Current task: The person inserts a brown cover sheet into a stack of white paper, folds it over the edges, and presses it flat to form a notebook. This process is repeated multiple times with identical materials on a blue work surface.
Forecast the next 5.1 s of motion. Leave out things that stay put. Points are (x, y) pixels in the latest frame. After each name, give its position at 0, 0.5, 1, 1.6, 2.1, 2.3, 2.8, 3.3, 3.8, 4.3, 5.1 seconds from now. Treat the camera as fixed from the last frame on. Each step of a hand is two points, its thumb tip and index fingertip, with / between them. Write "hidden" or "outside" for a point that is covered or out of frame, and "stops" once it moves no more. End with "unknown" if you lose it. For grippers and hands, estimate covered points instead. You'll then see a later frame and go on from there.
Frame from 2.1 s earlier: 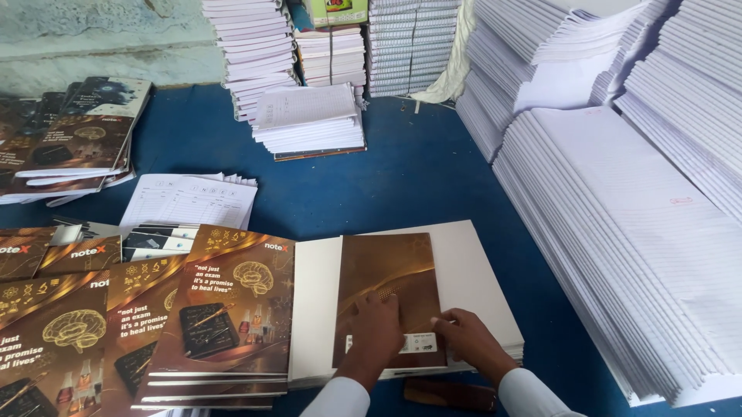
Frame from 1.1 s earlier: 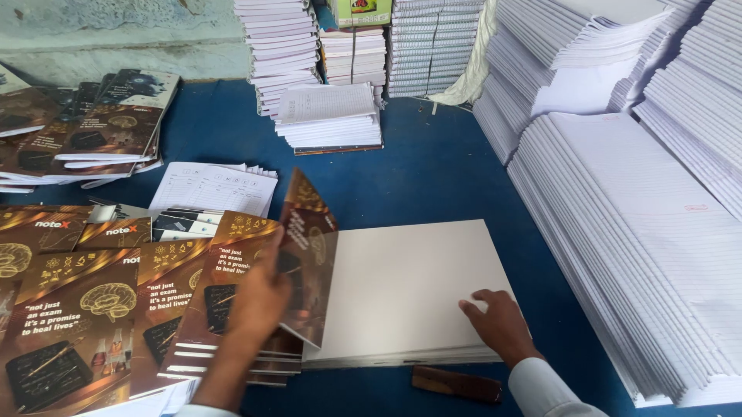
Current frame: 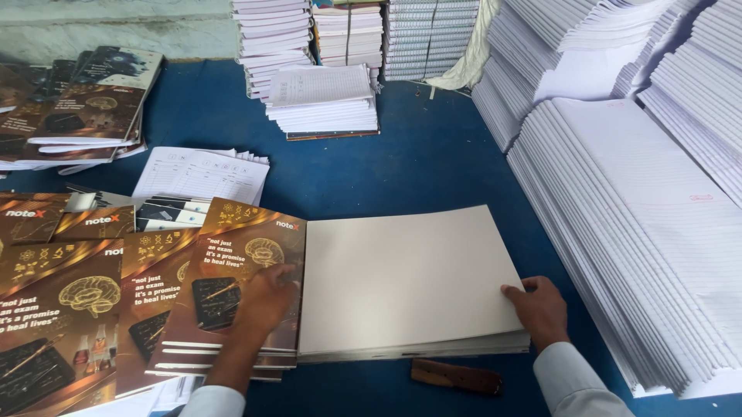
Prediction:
brown noteX cover sheet: (406, 279) (411, 274) (410, 273) (420, 266) (423, 269) (436, 266) (425, 267) (399, 258) (393, 264) stops
left hand: (294, 285)/(290, 268) (315, 284)/(291, 278) (319, 282)/(313, 290) (315, 275)/(293, 271) (327, 283)/(321, 283) (348, 286)/(338, 286) (355, 291)/(344, 273) (342, 282)/(344, 272) (346, 274)/(346, 273) (349, 281)/(346, 276) (349, 277)/(351, 267)
right hand: (504, 289)/(523, 287) (519, 275)/(522, 270) (504, 284)/(520, 275) (524, 277)/(526, 274) (531, 261)/(529, 268) (541, 245)/(533, 257) (445, 244)/(438, 234) (392, 271)/(416, 229) (381, 275)/(407, 234) (377, 280)/(402, 241) (377, 283)/(404, 247)

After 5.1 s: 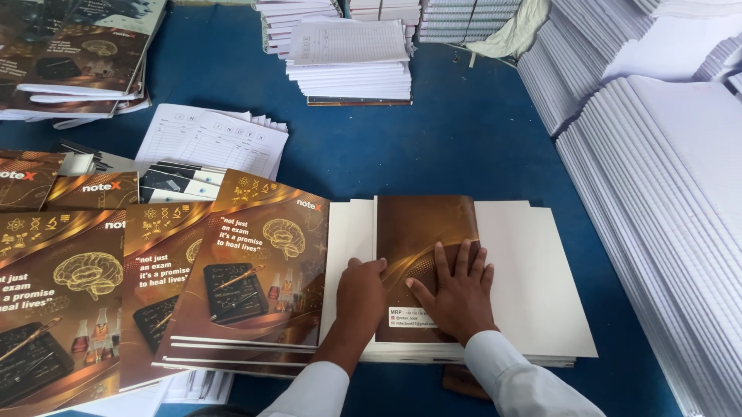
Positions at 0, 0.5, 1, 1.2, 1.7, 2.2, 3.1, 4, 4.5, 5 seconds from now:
brown noteX cover sheet: (429, 269) (434, 271) (434, 275) (433, 274) (432, 276) (429, 272) (427, 277) (433, 276) (438, 276) (438, 283)
dark wooden creasing block: (466, 381) (466, 381) (484, 382) (480, 384) (476, 331) (470, 280) (465, 210) (479, 339) (489, 381) (486, 373)
left hand: (379, 273)/(380, 262) (417, 318)/(396, 276) (416, 321)/(415, 256) (418, 319)/(416, 260) (415, 316)/(412, 263) (407, 297)/(413, 258) (410, 301)/(407, 263) (412, 298)/(413, 261) (420, 320)/(420, 262) (429, 277)/(416, 286)
right hand: (409, 281)/(440, 242) (436, 267)/(451, 249) (495, 416)/(494, 391) (493, 414)/(489, 392) (493, 344)/(469, 310) (487, 286)/(468, 261) (465, 210)/(460, 188) (499, 359)/(472, 331) (497, 367)/(496, 359) (481, 309)/(489, 299)

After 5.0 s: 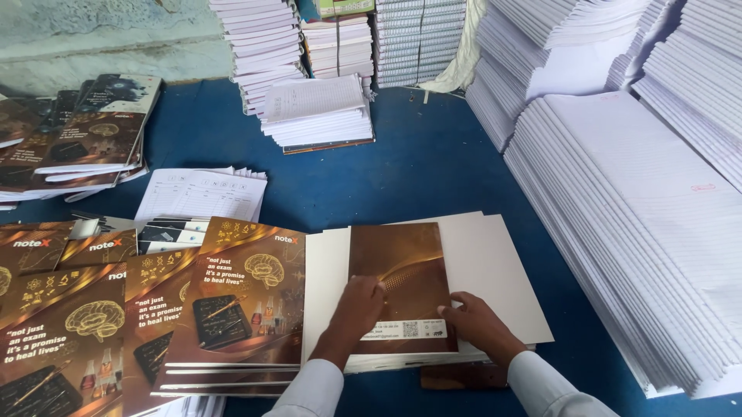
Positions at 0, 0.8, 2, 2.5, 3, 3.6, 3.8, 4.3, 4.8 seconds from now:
brown noteX cover sheet: (400, 287) (334, 225) (251, 281) (243, 275) (102, 259) (58, 279) (67, 289) (67, 287) (175, 291)
stack of folded brown covers: (233, 329) (233, 329) (246, 317) (237, 312) (102, 295) (55, 312) (62, 319) (56, 320) (80, 321)
left hand: (389, 281)/(382, 292) (344, 266)/(324, 246) (233, 298)/(201, 302) (215, 301)/(204, 290) (58, 310)/(61, 302) (29, 316)/(2, 308) (38, 327)/(31, 299) (61, 316)/(26, 279) (111, 314)/(101, 279)
right hand: (438, 305)/(451, 298) (441, 268)/(420, 294) (428, 284)/(421, 309) (429, 287)/(424, 314) (432, 290)/(428, 315) (443, 294)/(435, 318) (443, 294)/(438, 319) (438, 296)/(436, 318) (435, 293)/(434, 317)

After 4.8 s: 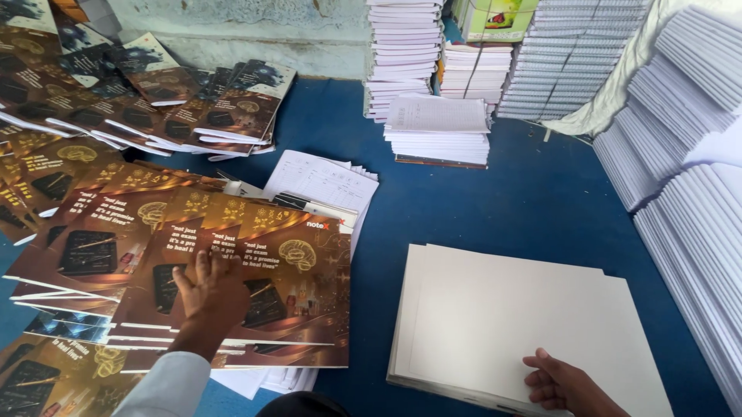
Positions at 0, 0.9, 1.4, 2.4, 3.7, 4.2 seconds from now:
brown noteX cover sheet: (290, 276) (339, 279) stops
brown noteX cover sheet: (524, 327) (524, 332) (531, 333) (563, 306) (504, 316) (495, 318)
stack of folded brown covers: (215, 284) (239, 277) stops
left hand: (236, 284)/(234, 249) (408, 312)/(408, 300) (424, 312)/(408, 303) (443, 314)/(434, 298) (436, 312)/(438, 305) (432, 311)/(437, 303)
right hand: (542, 344)/(532, 369) (630, 374)/(663, 403) (662, 366)/(672, 378) (605, 315)/(589, 321) (505, 326)/(528, 288) (488, 329)/(512, 292)

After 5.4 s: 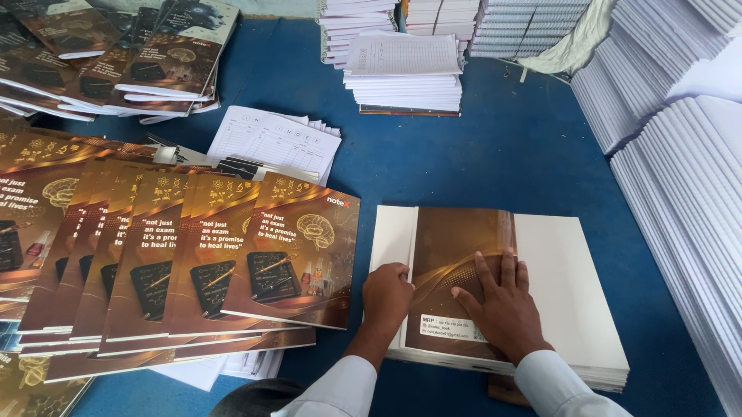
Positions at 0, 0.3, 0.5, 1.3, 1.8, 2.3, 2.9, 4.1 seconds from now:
dark wooden creasing block: (512, 392) (512, 392) (512, 392) (528, 398) (553, 378) (518, 347) (517, 243) (531, 349)
left hand: (408, 279)/(407, 268) (405, 281)/(406, 267) (413, 282)/(418, 266) (441, 323)/(445, 256) (444, 314)/(450, 263) (442, 304)/(451, 264) (441, 301)/(451, 265) (446, 293)/(454, 262)
right hand: (453, 290)/(480, 253) (451, 295)/(476, 259) (453, 296)/(480, 262) (527, 401)/(525, 374) (558, 391)/(544, 378) (520, 350)/(494, 322) (523, 251)/(507, 228) (539, 351)/(515, 339)

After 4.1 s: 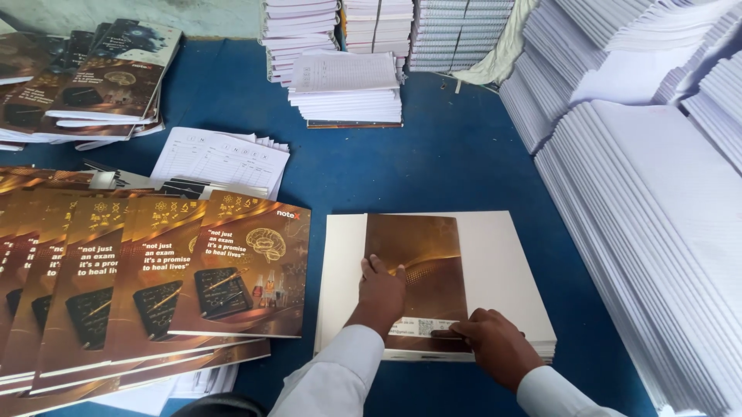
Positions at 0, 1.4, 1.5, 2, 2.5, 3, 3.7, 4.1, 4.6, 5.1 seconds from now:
brown noteX cover sheet: (414, 281) (381, 275) (368, 269) (278, 243) (245, 260) stops
brown noteX cover sheet: hidden (467, 268) (467, 268) (467, 268) (467, 268) (432, 278) (429, 273) (427, 270) (430, 270) (440, 273)
dark wooden creasing block: (461, 335) (482, 381) stops
left hand: (392, 293)/(399, 263) (447, 308)/(408, 255) (410, 293)/(388, 247) (269, 253)/(240, 227) (206, 286)/(179, 251) (279, 261)/(282, 250) (330, 268)/(326, 275) (326, 261)/(319, 270) (332, 268)/(326, 264) (342, 270)/(342, 267)
right hand: (470, 337)/(451, 328) (452, 283)/(434, 290) (450, 283)/(437, 290) (472, 296)/(483, 286) (500, 302)/(537, 308) (519, 295)/(540, 296) (533, 280)/(537, 284) (520, 284)/(534, 281) (521, 281)/(541, 279) (533, 281)/(549, 295)

